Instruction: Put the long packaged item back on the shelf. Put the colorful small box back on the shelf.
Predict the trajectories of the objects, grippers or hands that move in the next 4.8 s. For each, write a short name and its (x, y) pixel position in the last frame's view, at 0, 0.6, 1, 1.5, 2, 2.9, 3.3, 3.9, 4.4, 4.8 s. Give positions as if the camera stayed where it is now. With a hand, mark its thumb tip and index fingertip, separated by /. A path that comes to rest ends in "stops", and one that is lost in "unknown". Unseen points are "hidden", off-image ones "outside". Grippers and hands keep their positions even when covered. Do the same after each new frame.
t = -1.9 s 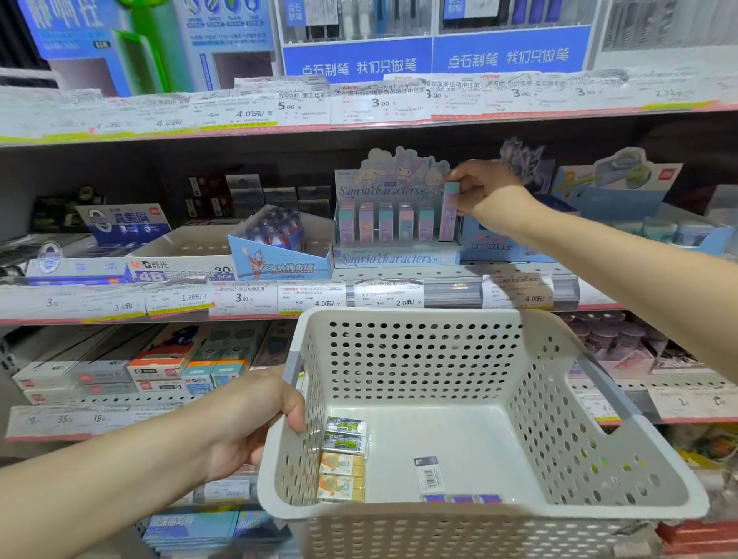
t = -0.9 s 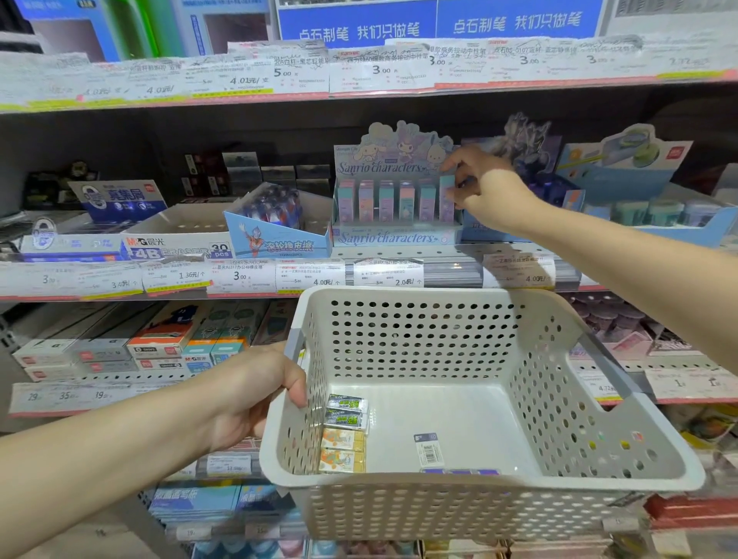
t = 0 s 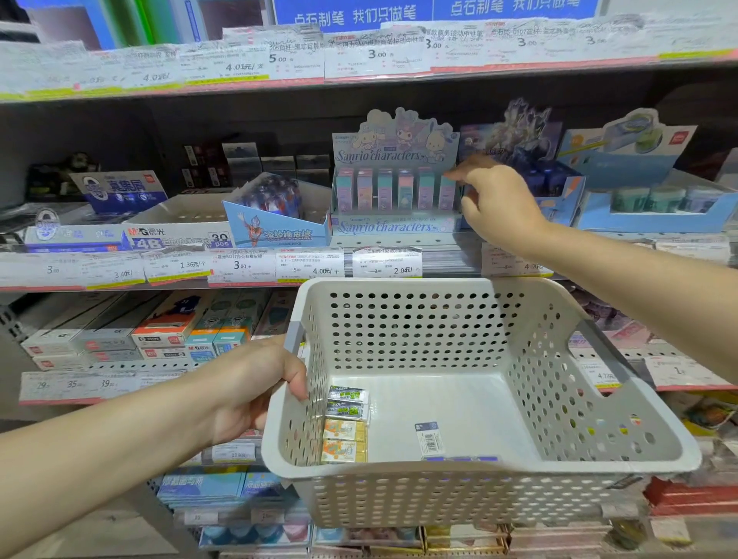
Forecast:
white perforated plastic basket: (459, 392) (457, 396) (463, 394) (475, 414) (420, 408) (245, 444) (273, 401) (295, 388) stops
small blue cartoon eraser box: (434, 459) (434, 459) (434, 459) (434, 459) (402, 476) (269, 432) (308, 243) (300, 200) (291, 204) (290, 203)
left hand: (297, 403)/(329, 367) (297, 414)/(320, 374) (300, 420)/(324, 378) (314, 433)/(332, 379) (245, 460)/(283, 409) (56, 440)/(128, 396) (86, 417)/(155, 385) (122, 399)/(163, 390) (125, 400)/(164, 391) (125, 396)/(170, 387)
right hand: (474, 192)/(449, 171) (479, 193)/(451, 173) (489, 184)/(447, 161) (425, 377)/(420, 392) (412, 470)/(427, 468) (235, 422)/(234, 417) (288, 223)/(280, 231) (283, 198)/(292, 210) (276, 208)/(280, 194) (281, 208)/(283, 202)

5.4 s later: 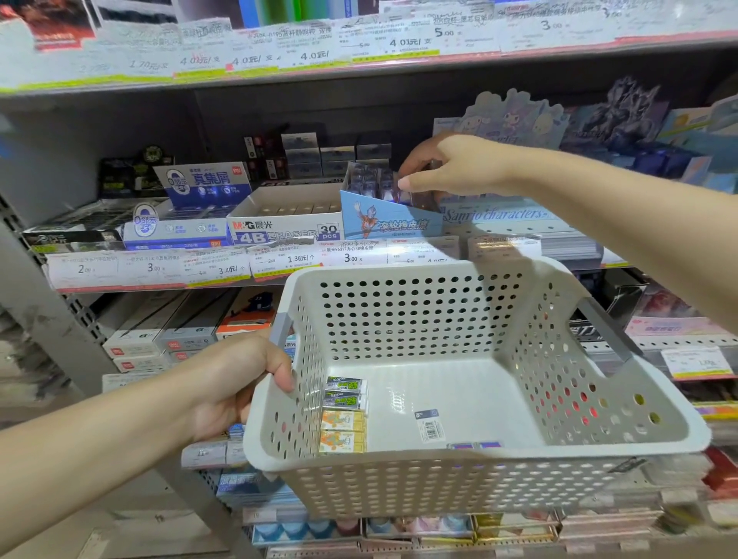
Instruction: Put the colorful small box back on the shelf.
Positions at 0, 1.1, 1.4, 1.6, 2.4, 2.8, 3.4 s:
small blue cartoon eraser box: (461, 446) (453, 438) (445, 429) (426, 363) (420, 188) stops

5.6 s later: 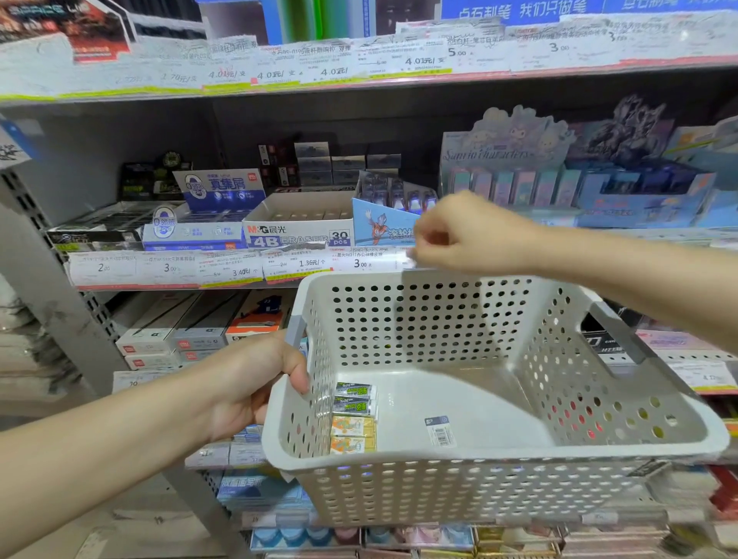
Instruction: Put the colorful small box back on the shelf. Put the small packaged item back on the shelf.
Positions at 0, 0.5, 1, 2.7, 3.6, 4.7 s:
small blue cartoon eraser box: hidden hidden (477, 434) (422, 190) (424, 191) hidden
left hand: (304, 391)/(323, 380) (301, 397)/(329, 365) (306, 393)/(317, 379) (309, 392)/(316, 382) (305, 387)/(323, 374) (312, 405)/(323, 391)

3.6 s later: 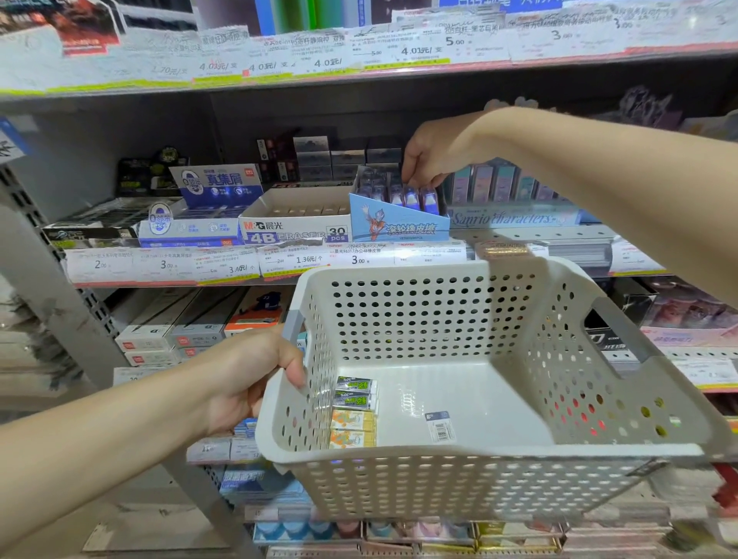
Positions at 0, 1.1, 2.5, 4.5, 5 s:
white perforated plastic basket: (467, 386) (474, 399) (205, 428) (134, 389) (138, 388)
black and green wrapped erasers: (354, 392) (354, 392) (167, 417) (89, 189) (109, 212)
left hand: (299, 388)/(319, 373) (306, 405)/(318, 391) (7, 433)/(118, 375) outside/(25, 367) outside/(23, 367)
right hand: (410, 186)/(403, 188) (365, 392)/(354, 375) (197, 430)/(204, 409) (107, 200)/(132, 193) (111, 218)/(126, 204)

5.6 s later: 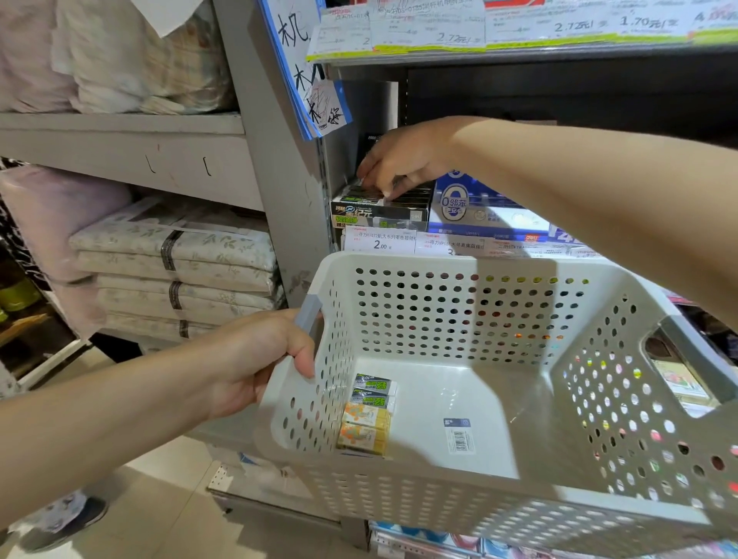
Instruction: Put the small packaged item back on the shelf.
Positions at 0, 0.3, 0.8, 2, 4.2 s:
white perforated plastic basket: (492, 394) (493, 394) (496, 399) (508, 403) (504, 395)
black and green wrapped erasers: (371, 391) (371, 391) (371, 391) (379, 388) (411, 177)
right hand: (379, 196)/(361, 187) (384, 203)/(359, 182) (389, 158)/(374, 147) (405, 402)/(397, 379) (388, 184)/(394, 180)

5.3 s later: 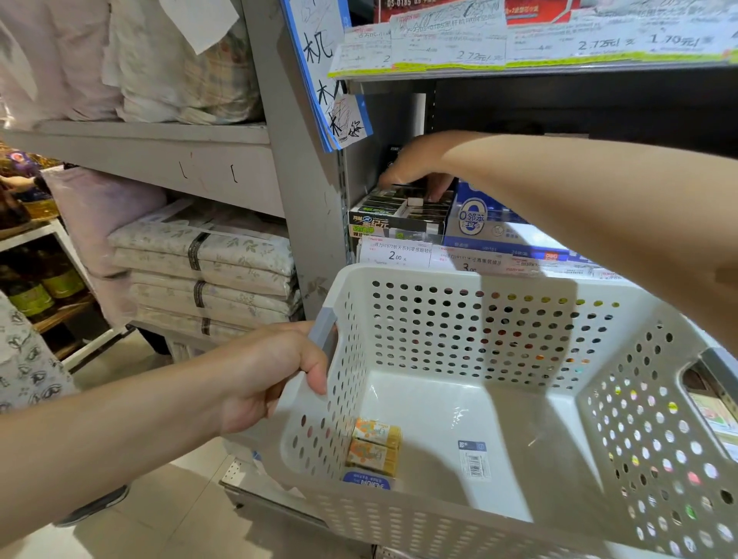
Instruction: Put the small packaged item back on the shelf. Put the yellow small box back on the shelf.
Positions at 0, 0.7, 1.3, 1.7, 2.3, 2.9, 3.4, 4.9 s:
white perforated plastic basket: (507, 417) (506, 415) (512, 420) (514, 424) (538, 444) (544, 459) (573, 500) (688, 463)
black and green wrapped erasers: (406, 188) (401, 190) (391, 193) stops
small yellow eraser boxes: (374, 445) (374, 445) (374, 445) (374, 445) (374, 445) (385, 465) (395, 484) (661, 192)
left hand: (318, 396)/(361, 352) (314, 401)/(362, 354) (317, 399)/(362, 357) (316, 397)/(364, 363) (338, 412)/(391, 359) (345, 405)/(395, 364) (347, 447)/(408, 385) (498, 429)/(475, 377)
right hand: (385, 187)/(402, 179) (388, 196)/(386, 189) (409, 187)/(394, 183) (421, 193)/(429, 206) (389, 455)/(390, 407) (392, 462)/(402, 427) (404, 481)/(416, 445) (623, 197)/(615, 184)

